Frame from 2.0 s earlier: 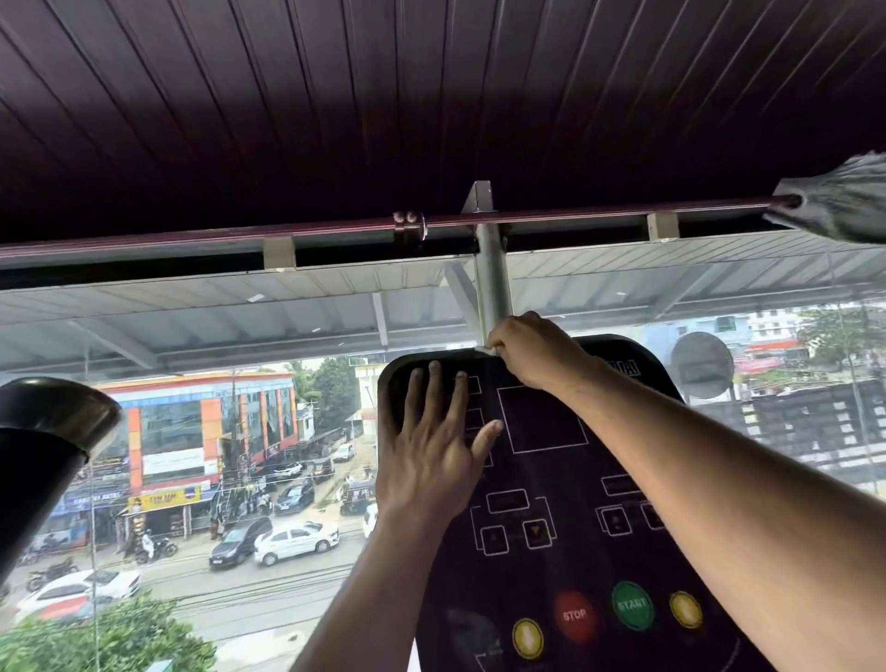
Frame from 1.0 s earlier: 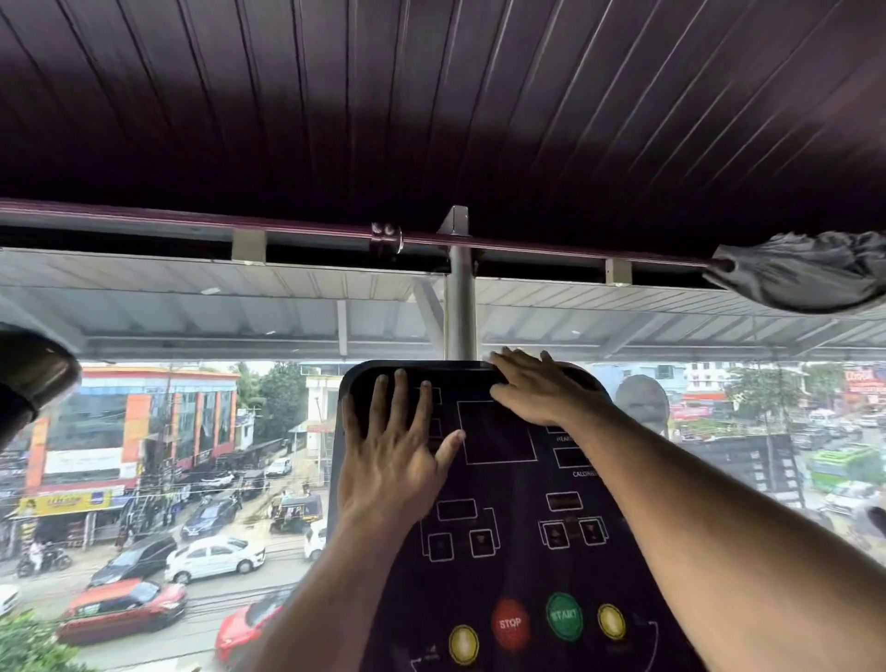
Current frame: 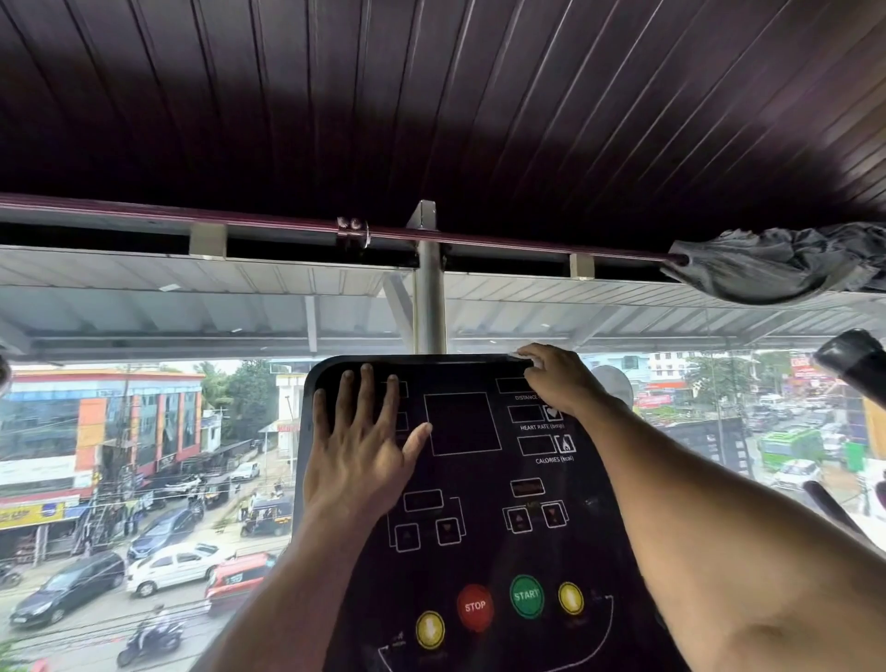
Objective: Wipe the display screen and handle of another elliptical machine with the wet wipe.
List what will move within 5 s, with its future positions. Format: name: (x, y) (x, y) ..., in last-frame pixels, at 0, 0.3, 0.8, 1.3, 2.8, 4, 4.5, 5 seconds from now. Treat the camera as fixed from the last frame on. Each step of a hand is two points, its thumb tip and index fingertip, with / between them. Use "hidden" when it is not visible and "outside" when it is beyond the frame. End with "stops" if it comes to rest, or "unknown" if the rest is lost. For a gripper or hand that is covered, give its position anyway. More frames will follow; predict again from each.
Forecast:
white wet wipe: (519, 356) (538, 355) (540, 355) (450, 356) (327, 363) (291, 415) (291, 414) (290, 433)
left hand: (427, 423)/(389, 370) (426, 425)/(389, 370) (426, 425)/(390, 370) (425, 420)/(388, 369) (397, 465)/(357, 418) unknown
right hand: (533, 373)/(518, 351) (542, 371)/(539, 365) (547, 365)/(541, 373) (460, 371)/(457, 344) (351, 367)/(318, 360) (345, 423)/(294, 422) (342, 430)/(296, 429) (348, 440)/(295, 441)

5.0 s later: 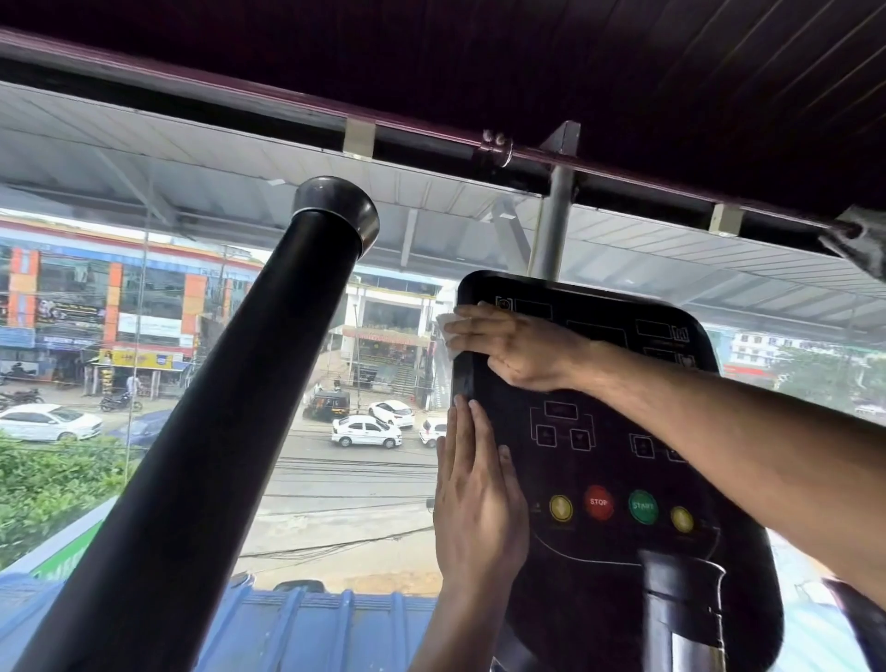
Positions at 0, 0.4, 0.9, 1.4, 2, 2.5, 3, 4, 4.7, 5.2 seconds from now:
white wet wipe: (447, 330) (456, 306) (468, 320) (482, 350) (516, 281) (637, 304) (701, 344) (673, 307) (710, 333) (742, 437)
left hand: (495, 443)/(469, 392) (497, 442)/(469, 393) (503, 441)/(468, 395) (507, 442)/(468, 393) (513, 448)/(470, 396) (584, 469)/(552, 409) (617, 457)/(577, 397) stops
right hand: (495, 346)/(450, 338) (497, 329)/(454, 311) (514, 363)/(474, 320) (533, 390)/(485, 350) (546, 330)/(515, 273) (670, 364)/(640, 299) (739, 391)/(697, 334) (685, 330)/(673, 306) (718, 378)/(699, 336) (753, 482)/(737, 420)

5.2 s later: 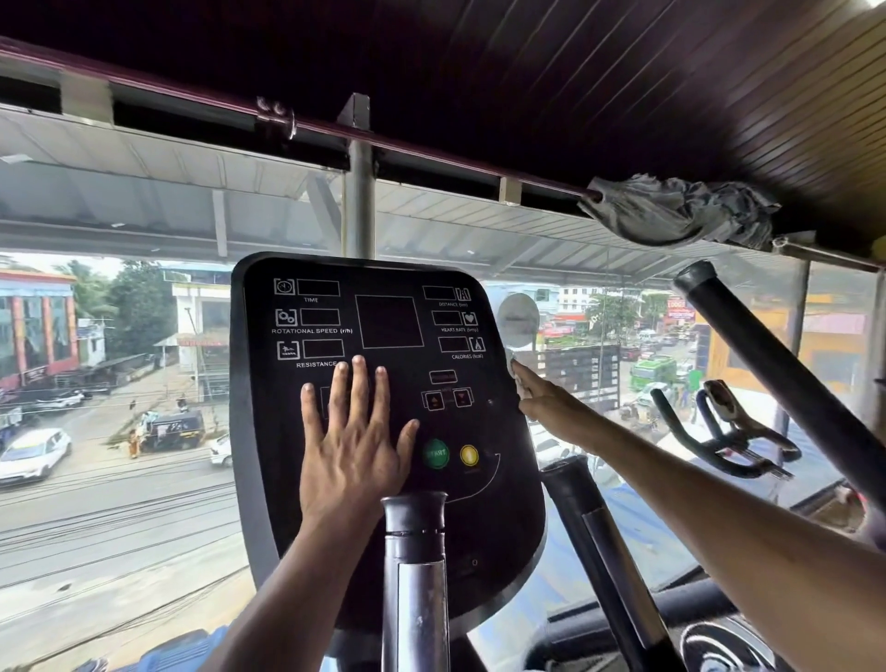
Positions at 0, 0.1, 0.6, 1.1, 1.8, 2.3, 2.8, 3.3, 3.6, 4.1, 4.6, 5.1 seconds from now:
white wet wipe: (515, 374) (515, 372) (517, 379) (485, 308) (441, 280) (457, 274) (447, 302) (416, 287) (442, 307) (360, 301) (371, 276) (384, 288)
left hand: (410, 419)/(371, 370) (410, 420)/(371, 370) (411, 419)/(371, 370) (366, 405)/(317, 352) (340, 419)/(294, 375) (341, 423)/(297, 380) (331, 423)/(290, 378) (325, 425)/(280, 379) (323, 427)/(276, 383) stops
right hand: (524, 409)/(512, 361) (523, 403)/(510, 357) (526, 409)/(512, 365) (493, 343)/(480, 298) (412, 313)/(436, 275) (432, 306)/(444, 271) (434, 348)/(446, 299) (404, 356)/(412, 292) (423, 358)/(437, 306) (370, 373)/(364, 307) (360, 336)/(372, 276) (365, 346)/(378, 286)

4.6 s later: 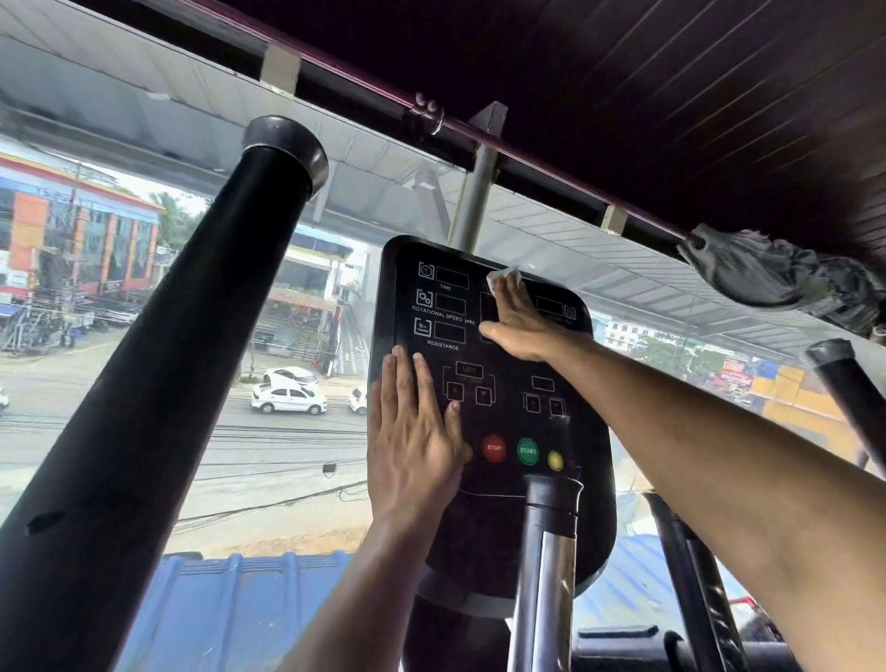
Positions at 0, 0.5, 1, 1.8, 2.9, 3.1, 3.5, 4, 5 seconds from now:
white wet wipe: (501, 278) (510, 292) (483, 301) (470, 271) (421, 327) (450, 314) (435, 325) (462, 312) (548, 342)
left hand: (448, 401)/(410, 355) (446, 403)/(412, 358) (442, 396)/(403, 354) (449, 391)/(393, 350) (421, 409)/(387, 362) (424, 412)/(388, 365) (431, 405)/(387, 364) (431, 405)/(389, 364) (441, 409)/(401, 363)
right hand: (480, 330)/(499, 278) (482, 340)/(502, 288) (469, 361)/(482, 303) (452, 321)/(465, 269) (441, 392)/(426, 325) (451, 375)/(451, 312) (445, 389)/(439, 330) (448, 369)/(459, 316) (519, 372)/(544, 345)

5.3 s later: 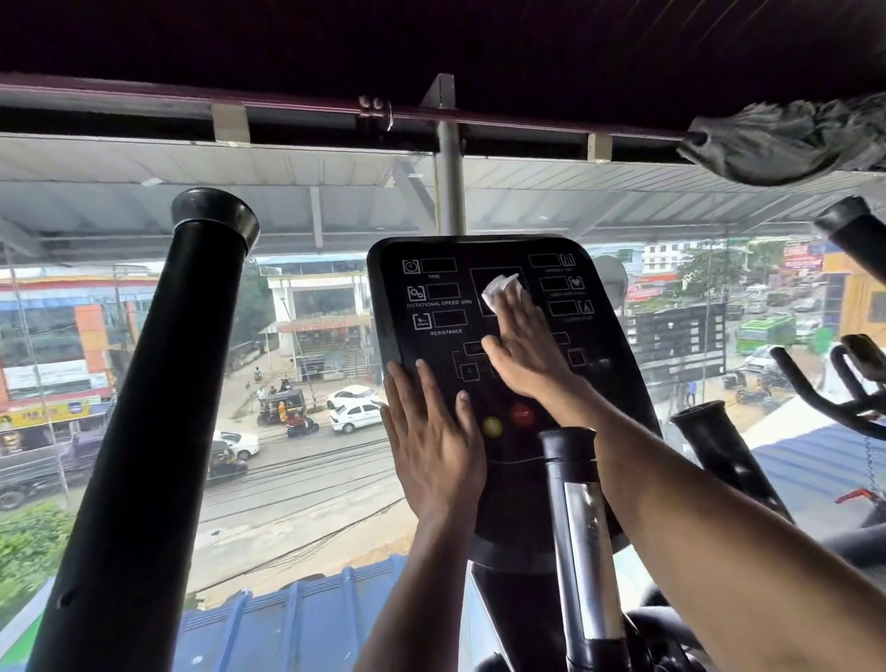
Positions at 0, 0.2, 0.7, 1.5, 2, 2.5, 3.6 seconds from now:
white wet wipe: (500, 290) (532, 313) (552, 311) (609, 332) (564, 321) (631, 268) (628, 348)
left hand: (455, 392)/(415, 362) (453, 393)/(419, 362) (455, 391)/(416, 361) (455, 391)/(416, 362) (512, 415)/(483, 375) (508, 440)/(499, 372) (537, 432)/(509, 372)
right hand: (491, 341)/(500, 297) (532, 358)/(542, 314) (545, 357)/(555, 314) (578, 363)/(613, 337) (546, 364)/(569, 320) (636, 301)/(625, 269) (626, 388)/(620, 339)

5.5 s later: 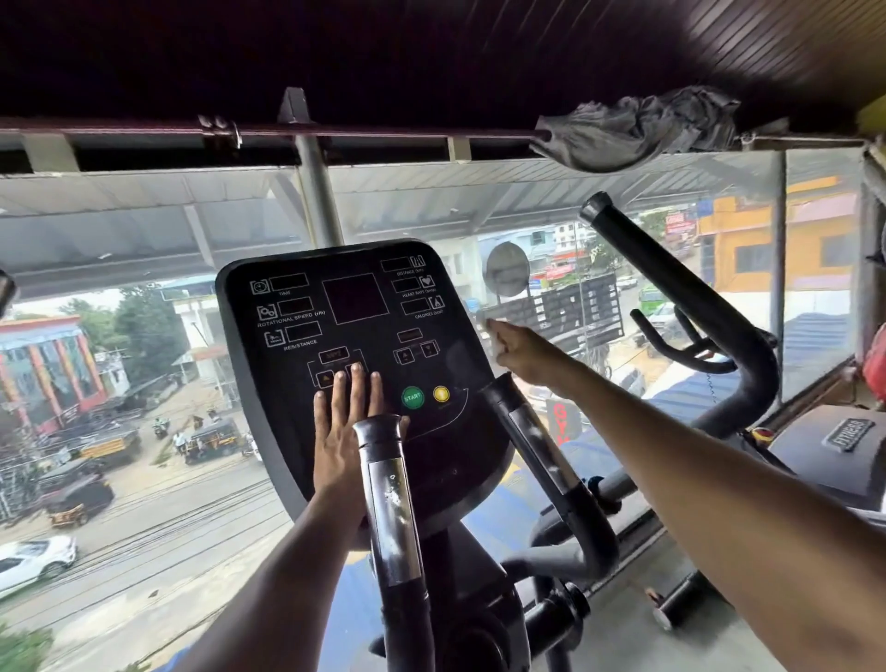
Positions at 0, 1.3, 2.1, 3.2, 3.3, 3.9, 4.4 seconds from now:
white wet wipe: (491, 334) (455, 331) (443, 315) (423, 335) (431, 323) (407, 320) (396, 342)
left hand: (396, 423)/(366, 379) (347, 409)/(344, 376) (343, 408)/(316, 376) (306, 410)/(257, 385) (304, 412)/(258, 386) (303, 422)/(260, 393) (301, 427)/(262, 398)
right hand: (498, 360)/(484, 325) (416, 364)/(467, 338) (406, 337)/(451, 313) (393, 371)/(429, 335) (392, 351)/(434, 320) (366, 356)/(400, 320) (377, 388)/(394, 351)

